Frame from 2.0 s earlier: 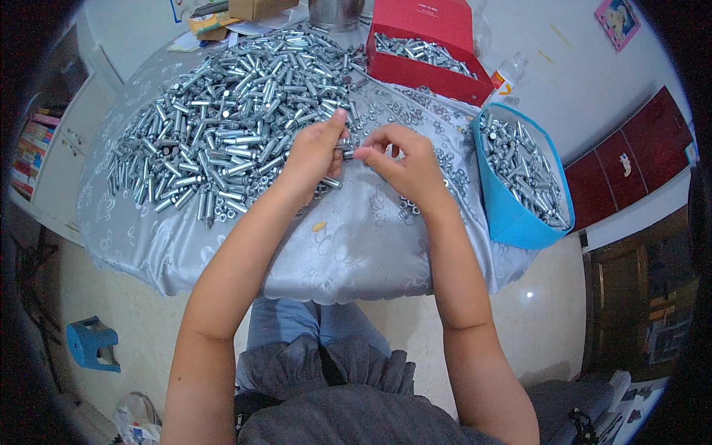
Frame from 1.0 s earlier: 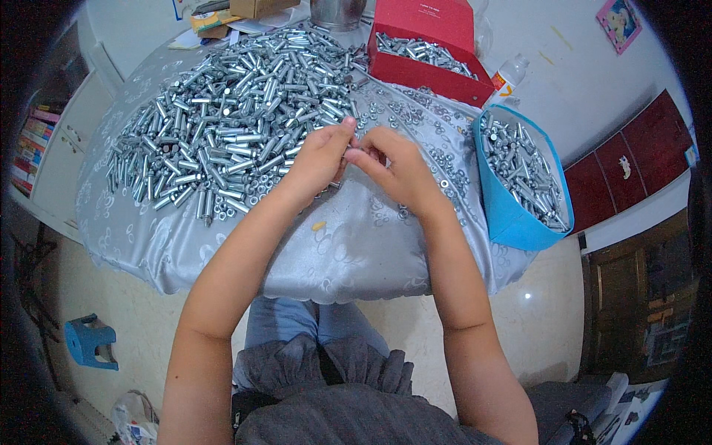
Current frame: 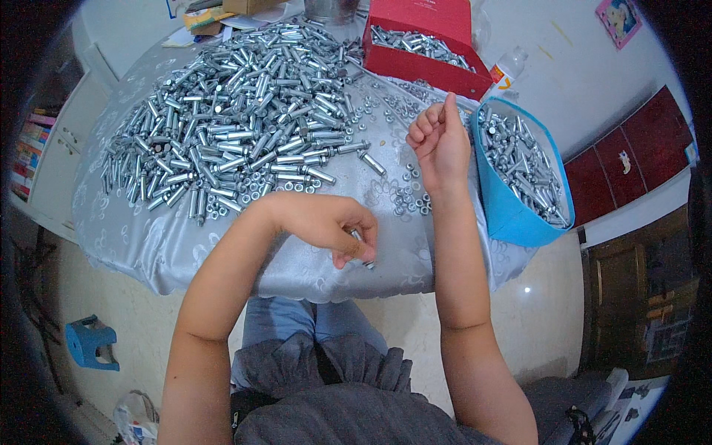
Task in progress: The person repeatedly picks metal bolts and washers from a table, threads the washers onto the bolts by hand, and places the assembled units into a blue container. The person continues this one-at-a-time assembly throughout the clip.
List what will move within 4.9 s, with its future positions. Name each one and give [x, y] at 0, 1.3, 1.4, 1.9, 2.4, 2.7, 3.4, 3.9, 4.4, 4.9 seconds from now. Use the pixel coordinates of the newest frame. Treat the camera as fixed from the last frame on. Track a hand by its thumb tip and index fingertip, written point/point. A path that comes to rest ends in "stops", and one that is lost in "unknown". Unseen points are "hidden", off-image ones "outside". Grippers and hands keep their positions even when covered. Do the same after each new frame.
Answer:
assembled silver expansion bolt: [360, 247] hidden hidden [361, 159] [353, 157] [349, 155] hidden hidden hidden hidden
silver metal sleeve: hidden hidden hidden hidden hidden hidden [374, 101] [386, 109] [375, 121] [372, 120]
left hand: [375, 247]/[369, 246] [285, 86]/[306, 106] [298, 92]/[317, 112] [341, 109]/[354, 126] [332, 102]/[347, 116] [334, 99]/[353, 115] [297, 104]/[313, 121] [219, 97]/[211, 92] [209, 97]/[205, 90] [214, 96]/[200, 86]
right hand: [453, 96]/[436, 123] [427, 102]/[415, 122] [401, 100]/[396, 114] [356, 64]/[355, 52] [359, 63]/[361, 57] [360, 57]/[364, 59] [382, 109]/[386, 100] [382, 120]/[380, 111] [378, 123]/[364, 118] [373, 124]/[361, 120]

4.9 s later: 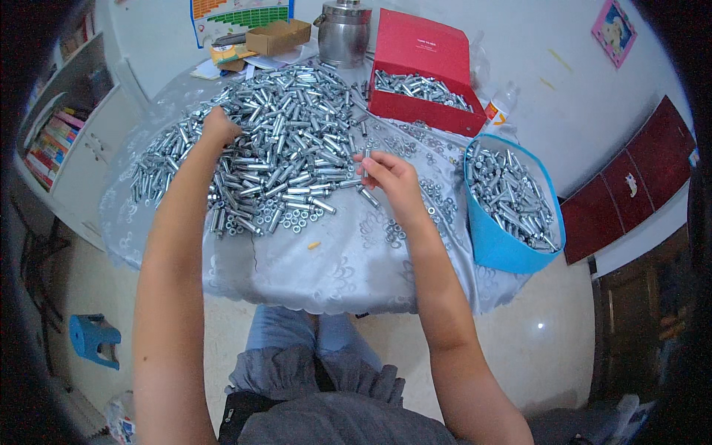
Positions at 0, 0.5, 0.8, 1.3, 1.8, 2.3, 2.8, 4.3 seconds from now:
silver metal sleeve: [366, 159] [376, 153] [370, 155] [368, 155] [360, 158] [366, 158] [354, 158] [348, 182]
silver threaded bolt: hidden [323, 126] [340, 150] [341, 148] [340, 150] [345, 154] [349, 158] [357, 181]
left hand: [235, 130]/[223, 119] [320, 128]/[319, 119] [323, 146]/[326, 139] [320, 141]/[327, 137] [323, 142]/[329, 138] [326, 144]/[332, 141] [348, 162]/[352, 156] [360, 170]/[359, 185]
right hand: [366, 162]/[357, 158] [373, 158]/[372, 148] [374, 159]/[372, 149] [372, 159]/[370, 151] [364, 163]/[363, 155] [366, 162]/[366, 154] [368, 159]/[365, 154] [411, 221]/[415, 216]

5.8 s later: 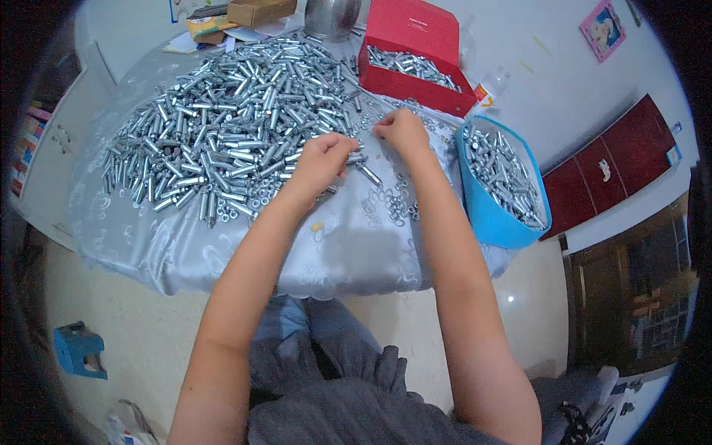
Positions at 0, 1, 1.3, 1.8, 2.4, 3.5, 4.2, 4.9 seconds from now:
silver threaded bolt: [357, 148] [358, 145] [359, 144] [357, 145] [352, 145] [331, 148] [334, 150] [337, 153]
small metal washer: hidden hidden hidden [368, 138] [359, 142] [340, 145] [357, 149] [343, 151]
left hand: [352, 141]/[353, 153] [357, 139]/[358, 151] [357, 138]/[359, 149] [356, 139]/[358, 150] [351, 139]/[353, 149] [333, 135]/[334, 145] [358, 141]/[361, 161] [343, 142]/[349, 153]
right hand: [377, 132]/[382, 130] [368, 141]/[384, 127] [370, 138]/[376, 130] [371, 142]/[373, 136] [363, 135]/[361, 134] [347, 146]/[344, 143] [363, 155]/[364, 147] [395, 178]/[405, 175]

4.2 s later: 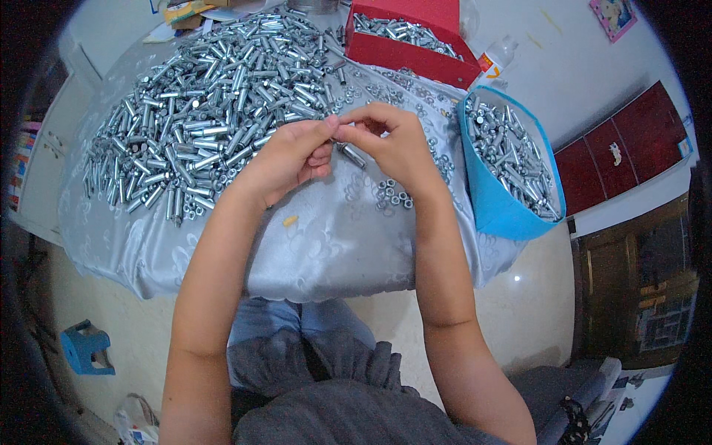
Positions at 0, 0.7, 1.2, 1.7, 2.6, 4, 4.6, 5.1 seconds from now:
silver metal sleeve: [306, 131] [310, 134] [315, 136] [312, 133] [315, 129] [318, 136] [335, 124] [328, 129]
silver threaded bolt: [310, 130] [314, 132] [320, 135] [317, 132] [320, 129] [323, 135] [341, 122] [335, 127]
small metal washer: [335, 127] [321, 130] [324, 133] [321, 132] hidden hidden hidden hidden
silver hex nut: hidden [385, 159] [332, 128] [328, 130] [331, 127] [332, 134] [346, 121] [342, 126]
left hand: [335, 117]/[340, 141] [320, 119]/[329, 132] [324, 124]/[325, 140] [315, 107]/[320, 128] [317, 105]/[323, 123] [322, 115]/[328, 129] [336, 116]/[339, 123] [332, 148]/[344, 151]
right hand: [343, 133]/[345, 124] [389, 159]/[400, 155] [342, 133]/[342, 124] [333, 137]/[332, 125] [338, 139]/[344, 125] [327, 145]/[343, 137] [353, 107]/[350, 131] [396, 85]/[387, 108]

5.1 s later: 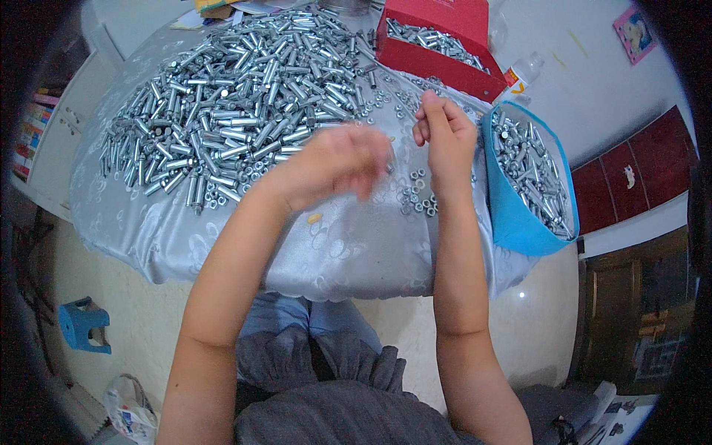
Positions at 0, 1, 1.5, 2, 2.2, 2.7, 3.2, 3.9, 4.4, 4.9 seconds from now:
silver metal sleeve: [360, 131] [347, 141] hidden hidden hidden hidden hidden hidden hidden hidden
silver threaded bolt: [366, 130] [354, 140] hidden hidden hidden hidden hidden hidden hidden hidden
silver metal sleeve: hidden [372, 71] [399, 103] [449, 104] [447, 104] [439, 102] [439, 103] [437, 99] [431, 102] [396, 109]
silver threaded bolt: hidden hidden hidden hidden hidden hidden hidden hidden [223, 47] [362, 103]
left hand: [365, 150]/[374, 155] [316, 86]/[348, 106] [342, 115]/[353, 120] [210, 93]/[220, 90] [213, 90]/[218, 82] [221, 85]/[229, 67] [220, 84]/[221, 72] [216, 80]/[215, 71] [236, 57]/[232, 44] [361, 101]/[368, 94]
right hand: [429, 95]/[418, 116] [372, 80]/[382, 78] [394, 110]/[403, 99] [438, 106]/[449, 104] [437, 108]/[447, 105] [429, 107]/[438, 104] [429, 108]/[439, 104] [425, 106]/[435, 102] [422, 106]/[423, 103] [409, 112]/[397, 108]

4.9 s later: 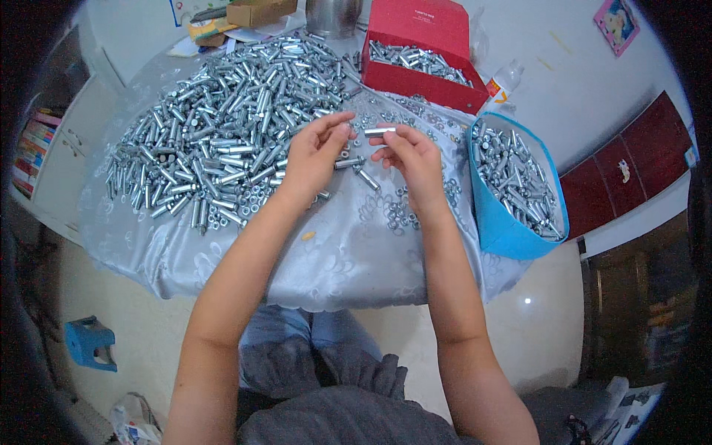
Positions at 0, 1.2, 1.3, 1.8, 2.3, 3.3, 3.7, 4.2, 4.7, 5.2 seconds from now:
silver metal sleeve: [379, 131] [369, 133] [369, 133] [364, 151] hidden hidden hidden [344, 162] [344, 157] [345, 152]
silver threaded bolt: [348, 128] [366, 135] [365, 132] [367, 155] [353, 143] [358, 147] [361, 162] [350, 160] [351, 154] [352, 149]
small metal washer: hidden hidden hidden hidden hidden [398, 190] [369, 163] [361, 156] hidden hidden
left hand: [347, 126]/[353, 118] [366, 142]/[368, 121] [364, 140]/[367, 122] [369, 140]/[367, 157] [356, 128]/[358, 147] [354, 141]/[359, 156] [363, 152]/[363, 167] [351, 145]/[355, 166] [366, 144]/[364, 167] [355, 139]/[354, 160]
right hand: [391, 134]/[380, 130] [378, 138]/[373, 133] [385, 133]/[376, 131] [378, 140]/[374, 143] [411, 142]/[408, 140] [399, 190]/[409, 184] [374, 164]/[379, 157] [367, 160]/[368, 155] [375, 157]/[378, 149] [430, 157]/[432, 152]

